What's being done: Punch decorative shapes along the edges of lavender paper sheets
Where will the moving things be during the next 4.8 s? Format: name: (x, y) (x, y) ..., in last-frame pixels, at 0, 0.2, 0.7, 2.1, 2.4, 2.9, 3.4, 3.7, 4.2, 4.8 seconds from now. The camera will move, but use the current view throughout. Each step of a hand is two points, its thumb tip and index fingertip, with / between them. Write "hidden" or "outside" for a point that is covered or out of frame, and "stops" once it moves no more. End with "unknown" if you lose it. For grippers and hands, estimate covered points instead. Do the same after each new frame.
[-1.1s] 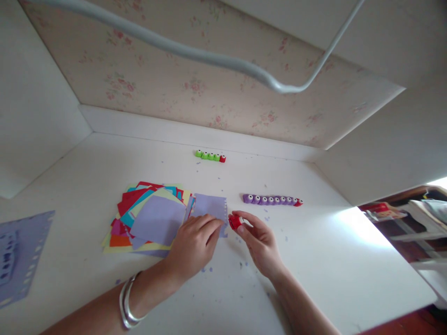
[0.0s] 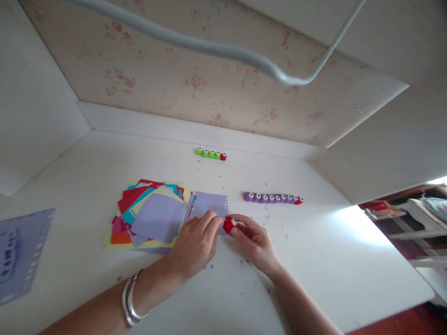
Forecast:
red craft punch: (229, 224) (230, 224) (237, 222) (277, 207) (275, 210) (280, 220) (280, 218) (279, 218) (280, 218) (295, 210)
left hand: (219, 225)/(223, 224) (219, 224)/(222, 225) (221, 230)/(223, 235) (216, 232)/(220, 232) stops
right hand: (233, 230)/(229, 219) (235, 228)/(230, 218) (242, 221)/(237, 213) (282, 204)/(278, 200) (280, 205)/(274, 202) (278, 218)/(276, 213) (279, 214)/(277, 211) (279, 213)/(276, 211) (277, 216)/(272, 213) (297, 212)/(293, 210)

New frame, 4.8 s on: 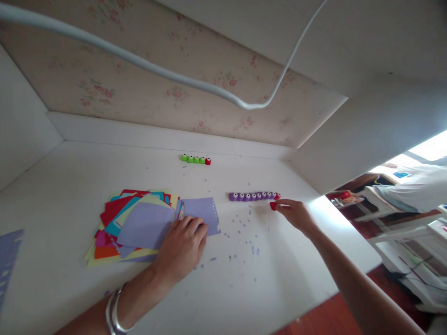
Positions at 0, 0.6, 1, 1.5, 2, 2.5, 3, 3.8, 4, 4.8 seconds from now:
red craft punch: (208, 161) (208, 161) (208, 161) (208, 161) (208, 161) (208, 161) (208, 161) (215, 164) (218, 168) (222, 217)
left hand: (204, 234)/(208, 234) (206, 234)/(208, 234) (206, 234)/(208, 233) (206, 233)/(208, 233) (205, 234)/(209, 233) (205, 234)/(207, 234) (200, 234)/(207, 223) (207, 233)/(209, 224) (210, 239)/(213, 230) (222, 257)/(217, 263)
right hand: (276, 207)/(273, 205) (282, 197)/(279, 191) (281, 199)/(280, 192) (282, 206)/(279, 203) (270, 203)/(268, 200) (270, 198)/(270, 194) (215, 169)/(207, 158) (215, 164)/(214, 164) (219, 168)/(217, 167) (228, 212)/(222, 214)

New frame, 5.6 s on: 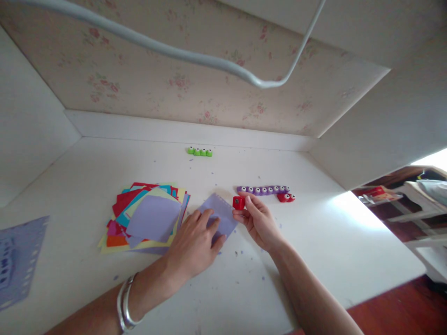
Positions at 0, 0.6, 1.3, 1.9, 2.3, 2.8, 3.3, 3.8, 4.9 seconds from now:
red craft punch: (239, 203) (241, 204) (240, 211) (239, 211) (238, 211) (239, 211) (238, 211) (236, 213) (240, 209)
left hand: (221, 233)/(219, 220) (214, 227)/(212, 209) (212, 224)/(211, 211) (215, 226)/(211, 214) (215, 226)/(211, 215) (215, 226)/(211, 215) (216, 227)/(211, 216) (221, 240)/(220, 222) (210, 235)/(220, 223)
right hand: (246, 196)/(239, 195) (244, 209)/(241, 198) (246, 215)/(239, 209) (244, 216)/(239, 208) (242, 217)/(239, 208) (244, 216)/(239, 208) (244, 216)/(239, 208) (241, 217)/(236, 209) (244, 213)/(240, 206)

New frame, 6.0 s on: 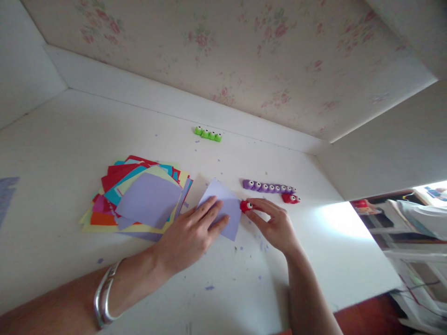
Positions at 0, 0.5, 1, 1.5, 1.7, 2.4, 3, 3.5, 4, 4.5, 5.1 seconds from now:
left hand: (215, 229)/(227, 218) (215, 231)/(225, 217) (217, 232)/(226, 219) (224, 237)/(227, 220) (226, 243)/(226, 222) (226, 246)/(225, 226) (226, 244)/(224, 225) (225, 243)/(223, 226) stops
right hand: (250, 212)/(244, 202) (247, 214)/(243, 204) (245, 212)/(241, 204) (251, 202)/(248, 202) (251, 202)/(247, 203) (245, 206)/(245, 211) (242, 207)/(244, 211) (241, 207)/(242, 210) (241, 207)/(246, 210) (243, 208)/(243, 209) (243, 207)/(246, 212)

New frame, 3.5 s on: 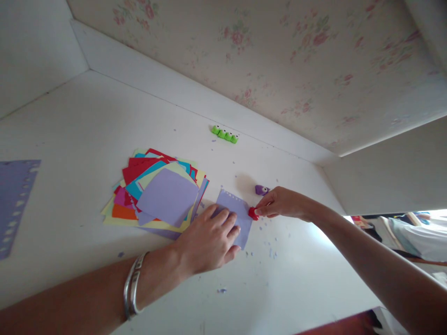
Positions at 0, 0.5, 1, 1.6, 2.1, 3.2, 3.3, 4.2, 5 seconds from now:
left hand: (240, 248)/(238, 229) (240, 247)/(237, 230) (240, 246)/(239, 230) (238, 245)/(238, 231) (238, 245)/(238, 232) (239, 244)/(238, 231) (239, 243)/(238, 230) (237, 244)/(237, 233) (243, 239)/(243, 226)
right hand: (256, 213)/(256, 216) (256, 213)/(259, 216) (257, 213)/(257, 214) (260, 214)/(260, 218) (258, 216)/(253, 215) (257, 211)/(257, 216) (256, 212)/(257, 216) (259, 214)/(253, 206) (264, 207)/(256, 194)

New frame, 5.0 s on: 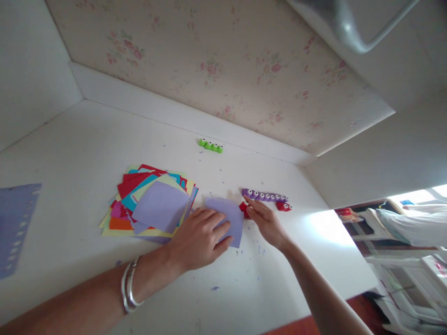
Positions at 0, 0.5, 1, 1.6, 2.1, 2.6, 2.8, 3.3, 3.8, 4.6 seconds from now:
red craft punch: (244, 208) (228, 206) (229, 204) (234, 201) (228, 203) (229, 203) (231, 202) (238, 200) (260, 213) (274, 212)
small lavender paper sheet with punched edge: (224, 220) (219, 239) (215, 239) (215, 240) (215, 239) (216, 239) (216, 238) (216, 238) (216, 238) (219, 231)
left hand: (230, 237)/(230, 226) (225, 212)/(223, 213) (224, 210)/(220, 220) (223, 210)/(221, 210) (224, 204)/(224, 208) (220, 205)/(221, 212) (218, 202)/(219, 210) (214, 199)/(213, 203) (216, 207)/(215, 211) (219, 235)/(221, 238)
right hand: (248, 207)/(242, 197) (233, 206)/(225, 196) (234, 202)/(229, 193) (240, 199)/(234, 195) (232, 206)/(229, 197) (234, 206)/(230, 196) (236, 204)/(232, 195) (245, 199)/(236, 196) (263, 217)/(259, 207) (282, 215)/(273, 210)

